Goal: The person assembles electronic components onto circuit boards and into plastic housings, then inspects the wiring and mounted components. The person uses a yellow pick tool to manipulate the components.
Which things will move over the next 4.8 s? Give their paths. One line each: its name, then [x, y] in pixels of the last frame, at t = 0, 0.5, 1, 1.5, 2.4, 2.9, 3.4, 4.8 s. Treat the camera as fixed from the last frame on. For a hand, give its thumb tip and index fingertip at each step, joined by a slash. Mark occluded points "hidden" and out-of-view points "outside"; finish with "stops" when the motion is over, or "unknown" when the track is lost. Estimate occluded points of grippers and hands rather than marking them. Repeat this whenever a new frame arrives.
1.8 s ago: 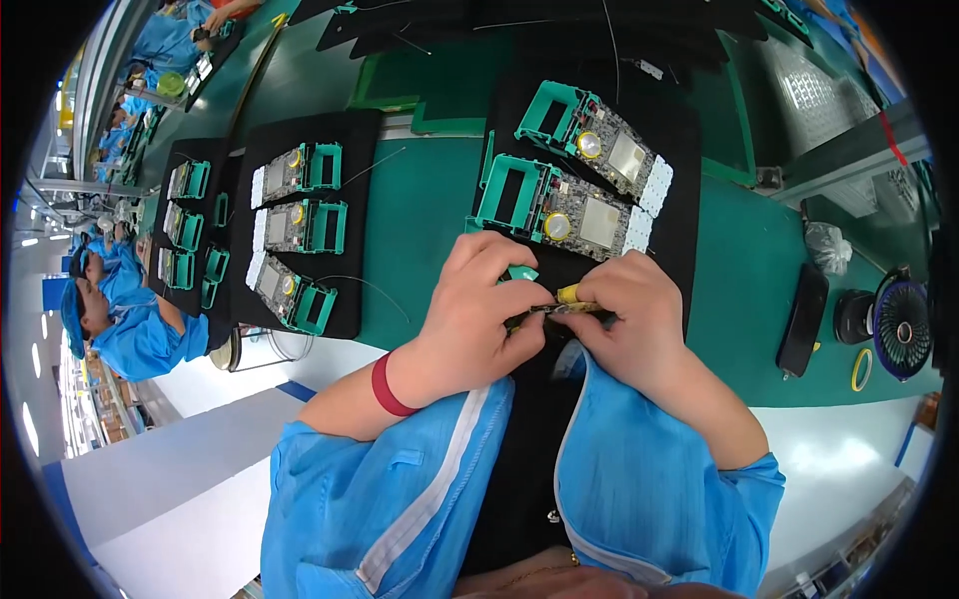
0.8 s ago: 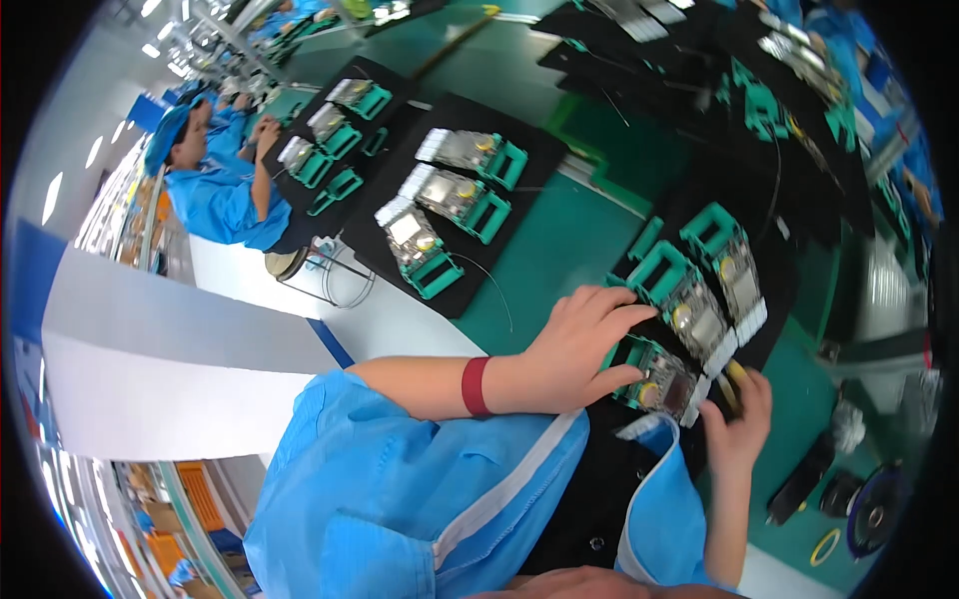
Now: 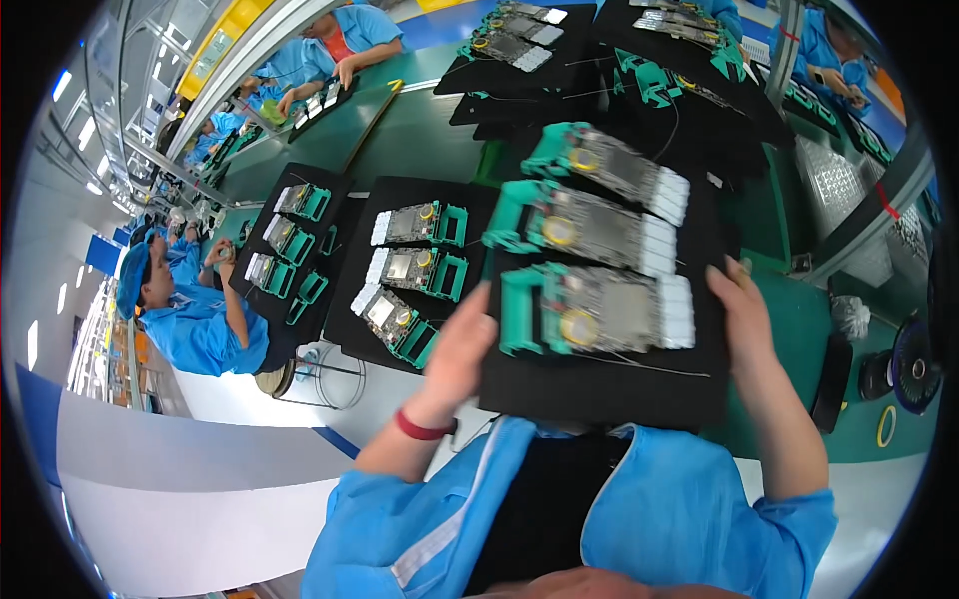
yellow pick tool: [745, 270] [508, 336] [723, 264] [706, 274] [702, 281] [704, 254] [693, 254] [667, 266]
black foam tray: [607, 285] [390, 275] [415, 261] stops
circuit board in green housing: [611, 168] [396, 227] [416, 217] stops
circuit board in green housing: [584, 228] [374, 265] [390, 255] stops
circuit board in green housing: [596, 310] [363, 310] [381, 296] stops
left hand: [489, 321]/[492, 282] [330, 306]/[333, 293] [628, 250]/[633, 227] [649, 244]/[646, 242] [649, 265]/[648, 261] [649, 266]/[649, 261] [638, 269]/[648, 243] [642, 268]/[648, 258]
right hand: [712, 267]/[710, 254] [503, 351]/[505, 351] [709, 270]/[718, 246] [690, 274]/[702, 257] [694, 276]/[706, 256] [680, 266]/[683, 256] [684, 263]/[686, 248] [664, 273]/[666, 251]

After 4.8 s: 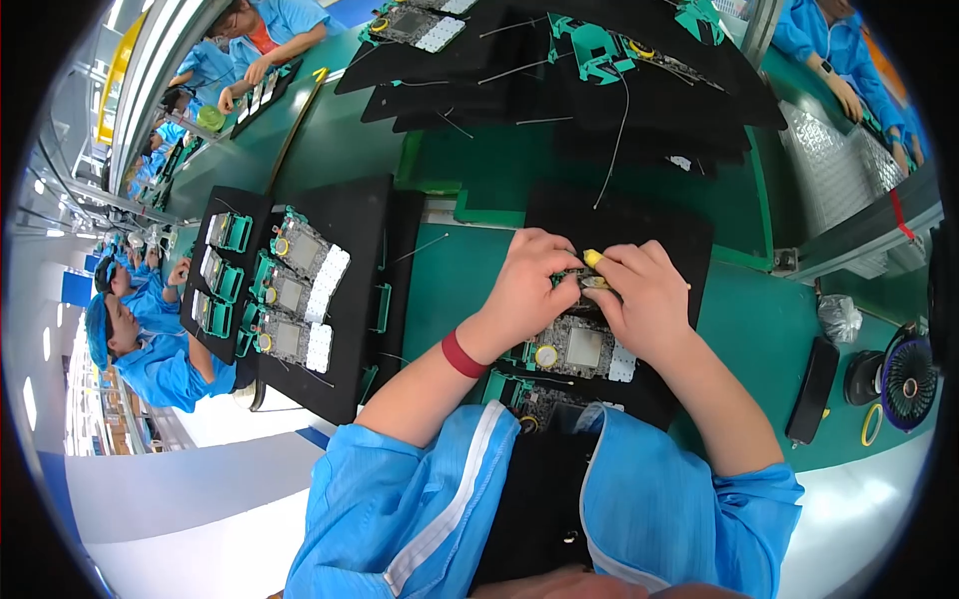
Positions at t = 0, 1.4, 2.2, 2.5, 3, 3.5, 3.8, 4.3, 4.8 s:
yellow pick tool: [596, 282] [615, 333] [637, 341] [629, 342] [651, 333] [644, 336] [654, 327] [614, 335] [647, 333]
circuit board in green housing: [581, 285] [593, 277] [598, 265] stops
circuit board in green housing: [572, 349] [567, 350] [592, 344] [595, 345] [604, 339] [599, 341] stops
left hand: [568, 280]/[576, 268] [572, 254]/[571, 251] [563, 342]/[565, 336] [570, 345]/[569, 342] [581, 335]/[579, 335] [571, 343]/[569, 344] [571, 338]/[567, 341] stops
right hand: [593, 289]/[595, 263] [605, 340]/[619, 319] [615, 349]/[634, 328] [615, 345]/[630, 331] [621, 340]/[646, 312] [618, 345]/[640, 316] [632, 334]/[653, 314] [628, 338]/[632, 327] [616, 342]/[613, 327]

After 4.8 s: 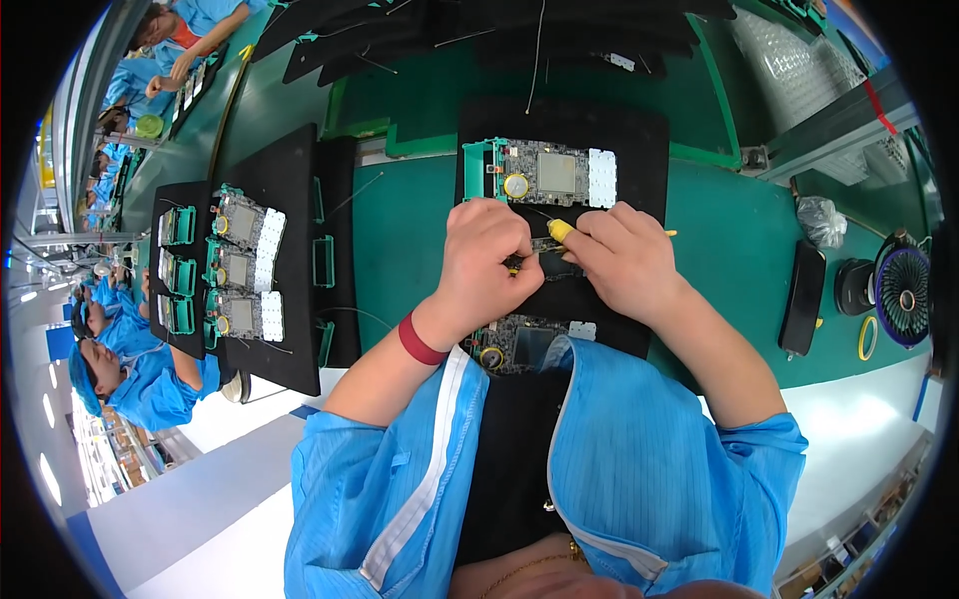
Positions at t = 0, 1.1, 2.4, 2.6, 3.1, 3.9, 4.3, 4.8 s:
yellow pick tool: [607, 241] [605, 243] [587, 247] [583, 238] [584, 327] [590, 288] stops
circuit board in green housing: [551, 259] [549, 260] [535, 258] [536, 254] [537, 236] stops
circuit board in green housing: [527, 344] [527, 344] [527, 344] [527, 344] [524, 349] [535, 315] stops
left hand: [523, 254]/[518, 258] [519, 259]/[518, 254] [509, 252]/[518, 242] [510, 239]/[518, 224] [500, 325]/[502, 316] [515, 319]/[510, 318] [515, 320]/[506, 326] [512, 319]/[504, 328]
right hand: [574, 255]/[567, 238] [567, 250]/[561, 237] [546, 253]/[539, 240] [548, 241]/[542, 227] [576, 341]/[582, 315] [568, 304]/[585, 273] [571, 306]/[583, 280] [555, 312]/[552, 297]

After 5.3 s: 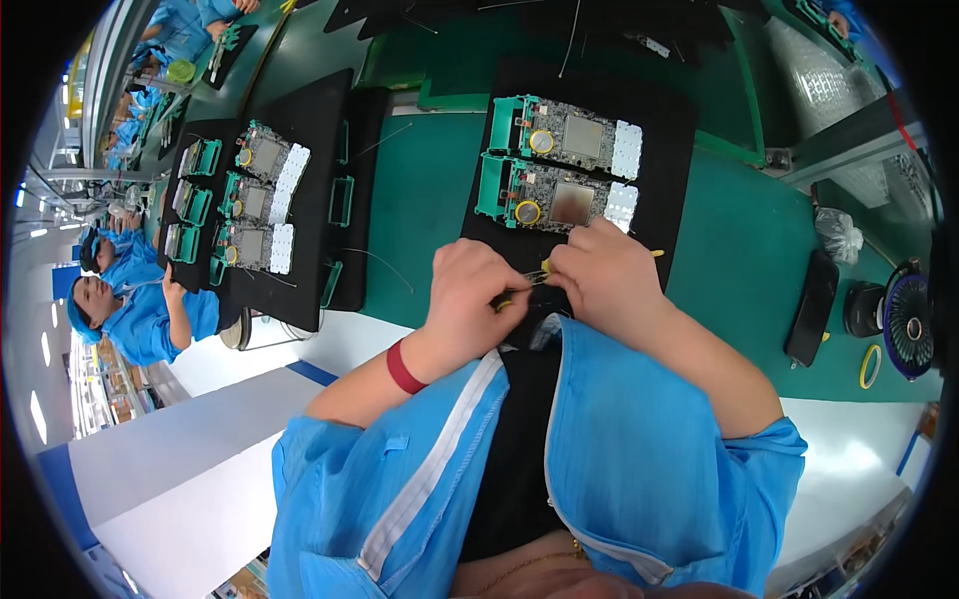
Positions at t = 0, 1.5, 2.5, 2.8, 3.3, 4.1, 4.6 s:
yellow pick tool: [599, 265] [574, 271] [571, 136] [637, 201] [527, 144] [569, 119] [672, 171]
black foam tray: [584, 202] [584, 202] [408, 210] [495, 209] [543, 228] stops
circuit board in green housing: [568, 136] [568, 136] [371, 74] [443, 206] [449, 142] [525, 103] [534, 116]
circuit board in green housing: [559, 198] [559, 198] [380, 138] [405, 164] [458, 201] [508, 199] [542, 227]
circuit board in green housing: [536, 282] [512, 287] [420, 378] [490, 334] [474, 259] [503, 275] [503, 277]
left hand: [513, 293]/[513, 286] [497, 285]/[501, 275] [304, 323]/[277, 241] [418, 353]/[438, 302] [419, 268]/[430, 248] [458, 222]/[447, 196] [442, 270]/[452, 249]
right hand: [562, 281]/[563, 269] [536, 279]/[531, 276] [536, 161]/[531, 151] [602, 202]/[592, 180] [513, 175]/[518, 109] [572, 138]/[558, 92] [662, 177]/[673, 152]

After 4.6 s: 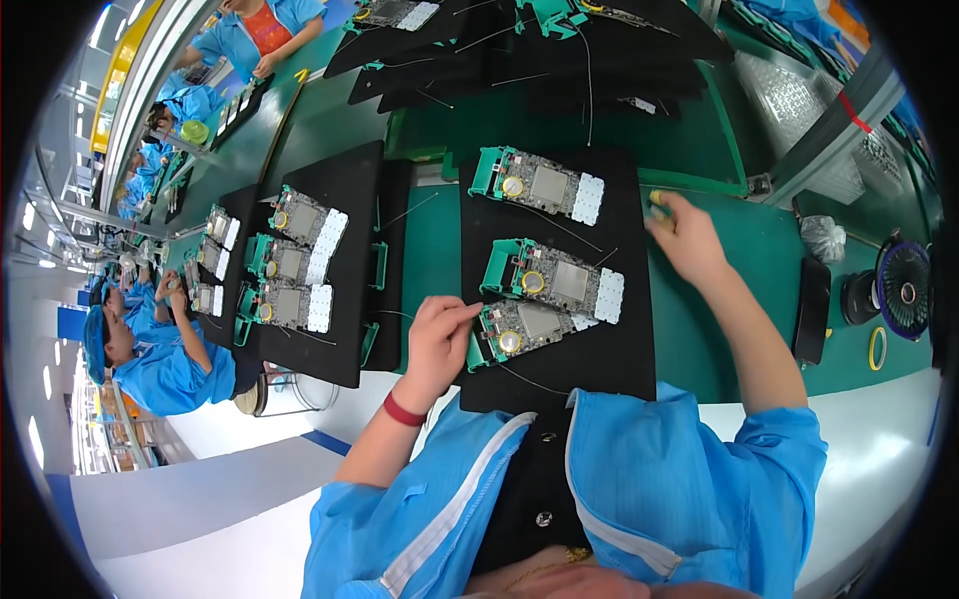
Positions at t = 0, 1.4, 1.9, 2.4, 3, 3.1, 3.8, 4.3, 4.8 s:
yellow pick tool: [659, 214] [539, 212] [396, 261] [551, 193] [736, 135] hidden hidden hidden [630, 21]
black foam tray: [557, 280] [375, 300] [301, 275] [274, 265] [250, 269] stops
circuit board in green housing: [536, 184] [394, 134] [300, 177] [280, 178] [273, 200] stops
circuit board in green housing: [554, 280] [377, 234] [292, 265] [272, 259] stops
circuit board in green housing: [524, 328] [357, 326] [285, 324] [258, 317] stops
black foam tray: hidden hidden outside outside outside outside [593, 29] [574, 181] [564, 184]
circuit board in green housing: hidden hidden outside outside outside outside [605, 14] [595, 209] [603, 207]
circuit board in green housing: hidden hidden outside outside outside outside outside [631, 125] [634, 124]
circuit board in green housing: hidden hidden outside outside outside outside outside [619, 53] [619, 46]
black foam tray: hidden hidden [593, 40] [593, 40] [593, 40] [593, 40] [626, 146] [589, 389] [684, 373]
circuit board in green housing: hidden hidden [582, 22] [582, 22] [582, 22] [582, 22] [574, 99] [551, 366] [561, 370]
left hand: [469, 327]/[478, 306] [239, 378]/[243, 291] [251, 350]/[243, 333] [322, 385]/[288, 364] [507, 168]/[495, 140] [493, 96]/[490, 98] [499, 126]/[520, 131] [484, 327]/[484, 300] [465, 318]/[469, 338]
right hand: [651, 221]/[658, 198] [499, 182]/[500, 191] [389, 280]/[412, 270] [312, 220]/[302, 166] [723, 119]/[721, 123] [741, 113]/[730, 127] [681, 135]/[672, 133] [674, 333]/[676, 295] [620, 36]/[629, 31]

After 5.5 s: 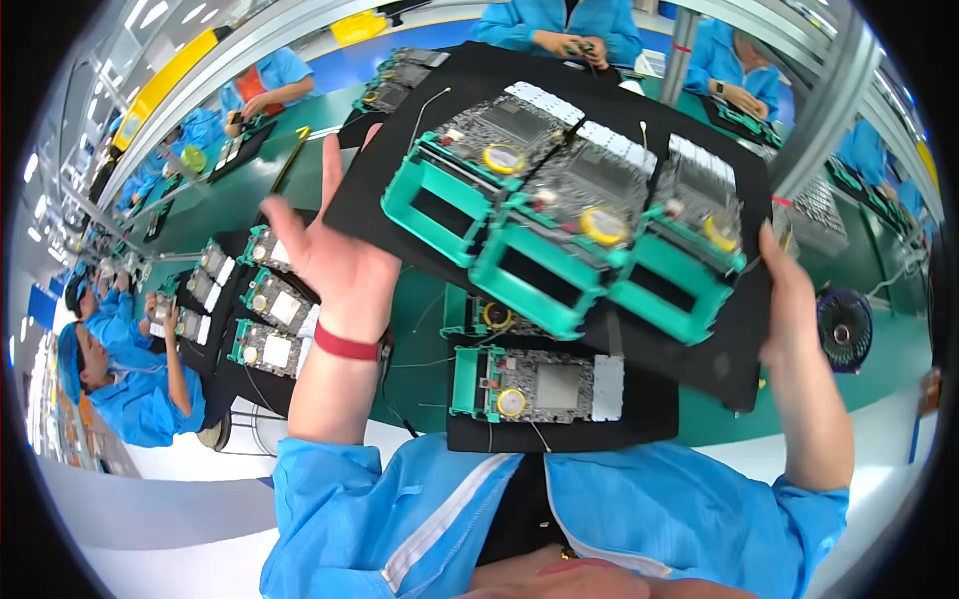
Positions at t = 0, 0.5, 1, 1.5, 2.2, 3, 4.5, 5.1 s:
yellow pick tool: [644, 231] [674, 380] [642, 189] [620, 201] [623, 203] [567, 197] [615, 263] [554, 259]
black foam tray: [562, 217] [557, 309] stops
circuit board in green housing: [482, 162] [532, 216] [589, 208] [560, 219] [568, 219] [561, 215] [562, 186] [562, 186]
circuit board in green housing: [572, 217] [530, 282] [530, 282] [530, 282] [530, 282] [530, 282] [562, 274] [564, 279]
circuit board in green housing: [689, 232] [547, 372] stops
left hand: [266, 197]/[343, 130] [494, 129]/[493, 131] [579, 165]/[577, 158] [536, 202]/[535, 192] [542, 201]/[541, 191] [540, 203]/[535, 195] [526, 270]/[521, 261] [529, 273]/[522, 270]
right hand: [764, 223]/[733, 224] [649, 399]/[652, 392] [626, 212]/[634, 198] [587, 223]/[609, 209] [593, 227]/[616, 209] [586, 205]/[584, 194] [594, 285]/[610, 246] [577, 271]/[575, 260]

